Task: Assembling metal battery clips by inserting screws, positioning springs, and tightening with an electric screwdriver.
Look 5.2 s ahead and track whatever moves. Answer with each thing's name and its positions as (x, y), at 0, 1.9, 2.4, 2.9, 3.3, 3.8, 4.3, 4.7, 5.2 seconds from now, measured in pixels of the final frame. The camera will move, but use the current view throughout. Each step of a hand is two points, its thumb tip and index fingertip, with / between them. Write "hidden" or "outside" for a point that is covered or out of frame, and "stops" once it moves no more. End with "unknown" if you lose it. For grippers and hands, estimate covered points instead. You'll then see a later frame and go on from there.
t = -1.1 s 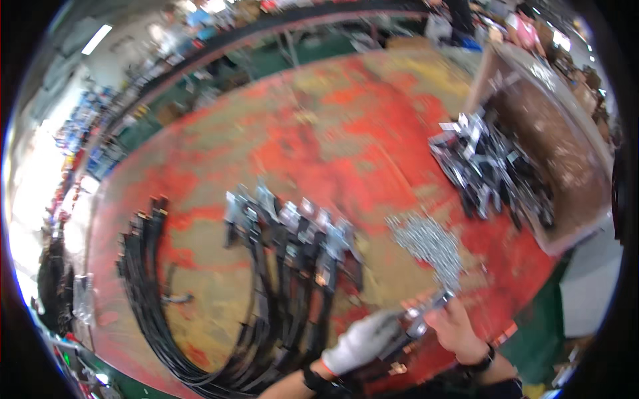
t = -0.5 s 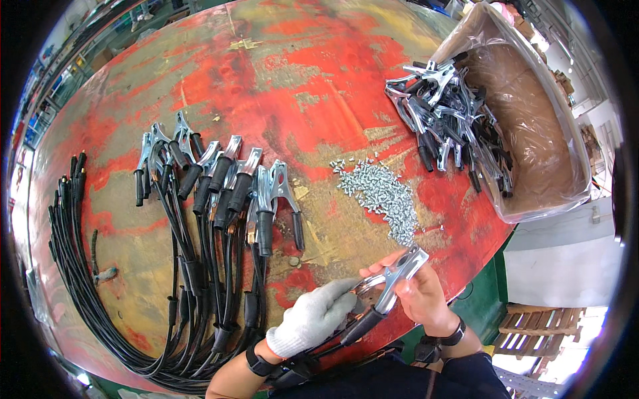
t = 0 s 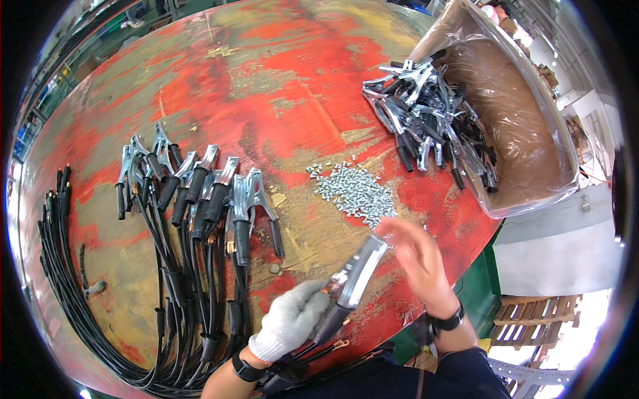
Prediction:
silver clamp with black grip: (352, 281) (365, 285) (365, 281) (317, 259) (329, 261) (338, 261) stops
black cable with copper lug: (285, 329) (289, 333) (288, 324) (280, 316) (284, 320) stops
left hand: (320, 298)/(321, 289) (328, 302)/(329, 290) (323, 298)/(323, 274) (300, 284)/(309, 268) (310, 288)/(309, 272) (316, 290)/(316, 273) stops
right hand: (387, 250)/(385, 227) (342, 286)/(334, 278) (357, 267)/(344, 276) (374, 252)/(377, 247) (367, 257)/(371, 252) (321, 282)/(320, 273) stops

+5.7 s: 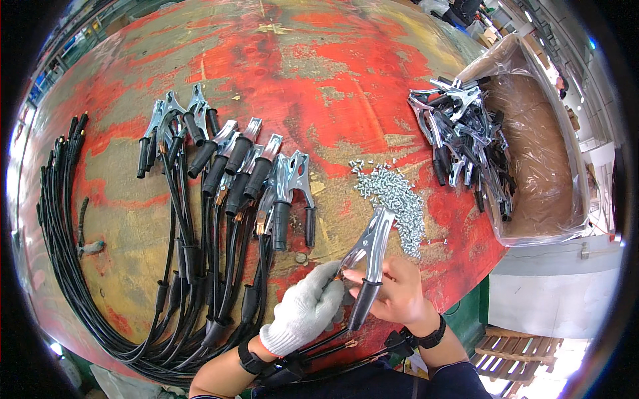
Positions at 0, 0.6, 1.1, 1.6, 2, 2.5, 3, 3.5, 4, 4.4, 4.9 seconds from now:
silver clamp with black grip: (371, 259) (347, 246) (288, 221) (277, 186) (290, 195) stops
silver clamp with black grip: hidden hidden hidden (487, 165) (496, 232) (463, 252) (446, 269) (422, 283) (400, 284) (398, 292) (399, 292)
black cable with copper lug: (305, 314) (293, 304) (245, 297) (242, 265) (272, 273) stops
black cable with copper lug: hidden hidden hidden hidden (309, 345) (280, 333) (321, 294) (326, 300) (328, 303) (324, 311) (323, 311)
left hand: (338, 285)/(337, 269) (319, 272)/(315, 249) (280, 277)/(248, 271) (259, 241)/(240, 245) (332, 345)/(320, 332) (301, 328)/(304, 322) (345, 293)/(339, 290) (352, 295)/(354, 284) (352, 296)/(346, 269) (352, 297)/(350, 284) (353, 298)/(349, 286)
right hand: (355, 289)/(352, 275) (365, 278)/(370, 268) (469, 167)/(488, 153) (486, 180)/(491, 179) (504, 243)/(498, 235) (480, 273)/(464, 250) (473, 281)/(434, 260) (425, 271)/(418, 261) (411, 276)/(400, 253) (413, 291)/(403, 262) (412, 292)/(404, 262)

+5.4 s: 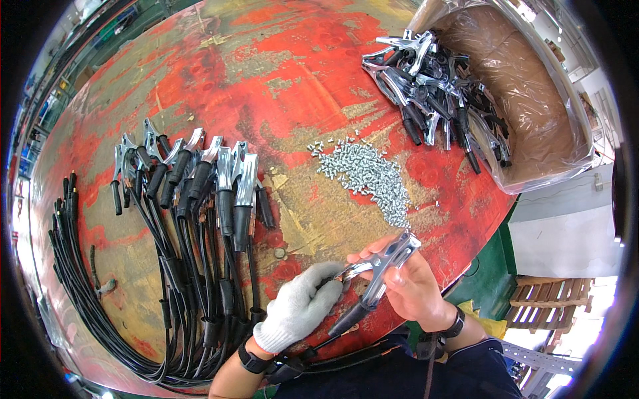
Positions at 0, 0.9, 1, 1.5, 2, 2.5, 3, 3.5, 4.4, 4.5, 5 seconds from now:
silver clamp with black grip: (381, 273) (332, 247) (323, 242) (328, 242) (363, 250) (374, 257) (335, 247) (321, 239) (346, 234) stops
black cable with copper lug: (312, 302) (291, 300) (288, 298) (289, 298) (299, 304) (304, 306) (286, 303) (284, 299) (294, 301) stops
left hand: (335, 284)/(335, 268) (317, 268)/(323, 259) (313, 265)/(322, 257) (310, 261)/(320, 259) (326, 276)/(328, 261) (331, 282)/(330, 266) (310, 274)/(308, 248) (296, 265)/(301, 248) (317, 272)/(321, 254) (316, 272)/(320, 254) (318, 271)/(318, 248)
right hand: (393, 271)/(374, 244) (376, 197)/(368, 188) (367, 196)/(362, 189) (358, 199)/(359, 195) (343, 254)/(338, 240) (343, 256)/(334, 256) (388, 231)/(385, 219) (396, 232)/(399, 227) (323, 260)/(322, 250) stops

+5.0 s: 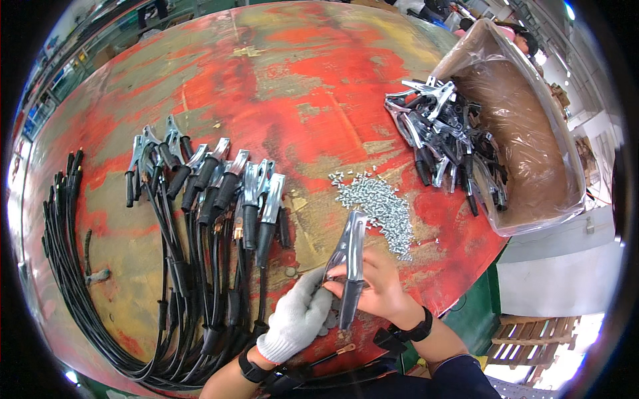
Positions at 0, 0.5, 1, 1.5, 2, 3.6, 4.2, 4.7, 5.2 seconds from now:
silver clamp with black grip: (351, 262) (353, 263) (352, 261) (355, 265) (351, 261) (321, 229) stops
silver clamp with black grip: hidden hidden hidden hidden hidden (438, 286) (383, 301) (383, 301) (361, 291)
black cable with copper lug: (299, 317) (299, 317) (298, 318) (299, 319) (298, 316) (294, 288) stops
left hand: (326, 292)/(327, 271) (326, 292)/(327, 272) (324, 292)/(325, 273) (325, 293)/(327, 271) (326, 290)/(325, 268) (331, 313)/(330, 314) (342, 307)/(341, 288) (342, 308)/(339, 294) (333, 302)/(332, 288)
right hand: (330, 283)/(334, 272) (333, 283)/(335, 270) (344, 293)/(337, 280) (332, 286)/(336, 276) (345, 293)/(341, 280) (452, 312)/(435, 261) (363, 343)/(391, 271) (362, 340)/(392, 272) (381, 306)/(376, 259)

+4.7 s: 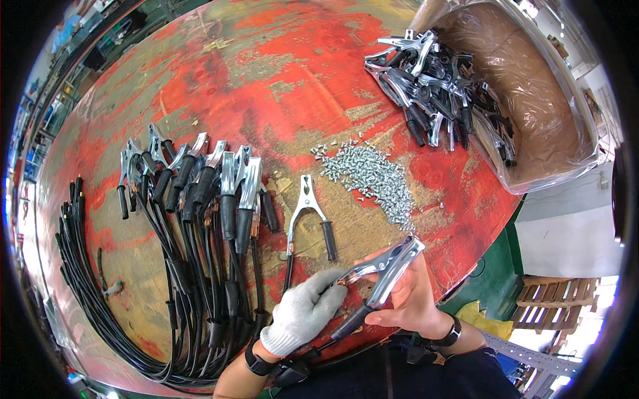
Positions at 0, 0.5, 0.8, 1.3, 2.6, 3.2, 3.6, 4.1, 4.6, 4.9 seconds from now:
silver clamp with black grip: (382, 278) (360, 268) (327, 254) (365, 268) (322, 249) (351, 253) (356, 252) (351, 253) stops
black cable with copper lug: (312, 307) (303, 307) (291, 301) (303, 309) (293, 306) (306, 307) stops
left hand: (341, 288)/(339, 274) (332, 283)/(331, 268) (319, 275)/(328, 271) (331, 284)/(333, 273) (318, 280)/(328, 268) (331, 281)/(329, 258) (330, 286)/(332, 267) (330, 282)/(327, 258) stops
right hand: (360, 324)/(388, 246) (376, 286)/(370, 234) (365, 205)/(368, 197) (354, 264)/(348, 256) (426, 218)/(428, 212) (351, 276)/(353, 269) (337, 274)/(338, 265) (332, 279)/(334, 268) (349, 279)/(348, 271) (349, 284)/(333, 270)

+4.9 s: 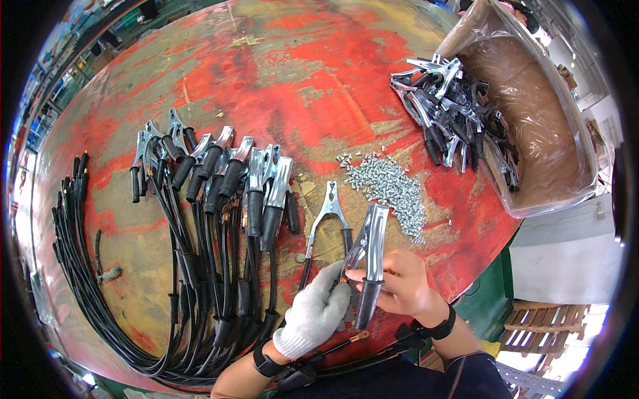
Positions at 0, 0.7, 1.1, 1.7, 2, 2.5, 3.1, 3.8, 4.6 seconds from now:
silver clamp with black grip: (371, 258) (319, 231) (288, 217) (296, 211) stops
silver clamp with black grip: hidden hidden hidden (479, 128) (500, 151) (447, 267) (399, 292) stops
black cable with copper lug: (318, 310) (276, 297) (265, 287) (290, 288) stops
black cable with copper lug: hidden hidden hidden (349, 344) (351, 333) (349, 304) (337, 307) (333, 309) (332, 310)
left hand: (343, 287)/(341, 265) (307, 282)/(294, 247) (289, 268)/(275, 246) (309, 311)/(309, 293) (338, 348)/(331, 335) (364, 304)/(360, 302) (359, 300)/(354, 279) (356, 301)/(353, 289) (355, 302)/(353, 288)
right hand: (362, 289)/(352, 274) (450, 187)/(461, 168) (464, 141)/(477, 134) (480, 130)/(482, 129) (513, 151)/(499, 148) (462, 274)/(439, 245) (393, 310)/(394, 266) (401, 305)/(396, 264) (399, 308)/(394, 271)

